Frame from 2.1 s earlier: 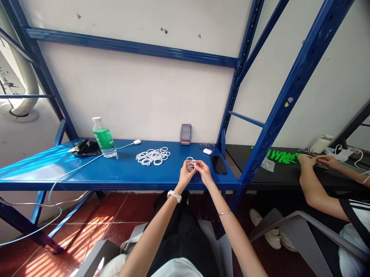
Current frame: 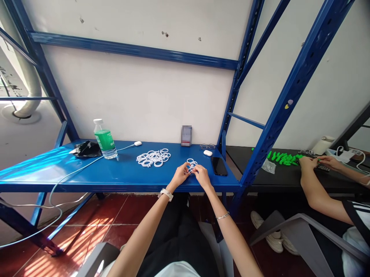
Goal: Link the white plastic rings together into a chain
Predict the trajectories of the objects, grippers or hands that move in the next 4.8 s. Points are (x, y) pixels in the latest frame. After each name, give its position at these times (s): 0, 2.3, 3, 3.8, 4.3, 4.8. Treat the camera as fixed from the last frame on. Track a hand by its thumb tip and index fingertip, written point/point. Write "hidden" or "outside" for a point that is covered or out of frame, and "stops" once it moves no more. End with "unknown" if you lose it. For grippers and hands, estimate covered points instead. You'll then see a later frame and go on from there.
white plastic ring link: (191, 168) (182, 165) hidden hidden hidden hidden
white plastic ring link: hidden (159, 158) (181, 164) (177, 162) stops
left hand: (193, 172)/(192, 167) (159, 160)/(162, 161) (181, 161)/(179, 169) (176, 156)/(172, 165) (175, 156)/(176, 160) (183, 162)/(182, 160)
right hand: (191, 169)/(193, 174) (174, 224)/(173, 211) (183, 158)/(181, 166) (181, 162)/(178, 161) stops

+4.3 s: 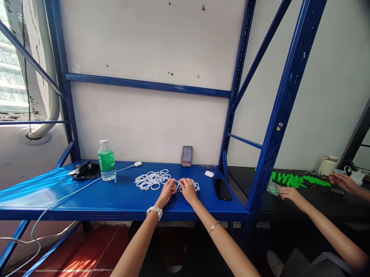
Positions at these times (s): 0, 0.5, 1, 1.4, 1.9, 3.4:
left hand: (176, 177)/(176, 182) (183, 184)/(183, 181) (182, 182)/(183, 184) (182, 182)/(181, 185) (183, 183)/(182, 184) (184, 189)/(183, 180)

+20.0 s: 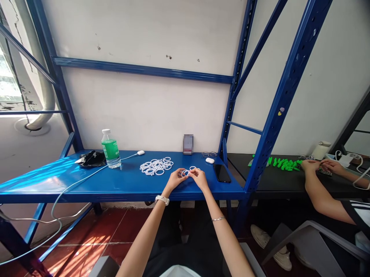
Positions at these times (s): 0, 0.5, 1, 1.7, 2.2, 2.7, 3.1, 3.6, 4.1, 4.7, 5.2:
left hand: (189, 175)/(186, 170) (188, 174)/(186, 171) (188, 173)/(185, 175) (185, 169)/(185, 177) (186, 170)/(185, 178) (186, 171)/(186, 175) (186, 171)/(186, 175) (185, 170)/(186, 175) (185, 169)/(186, 175) (187, 171)/(187, 178) (187, 172)/(186, 180)

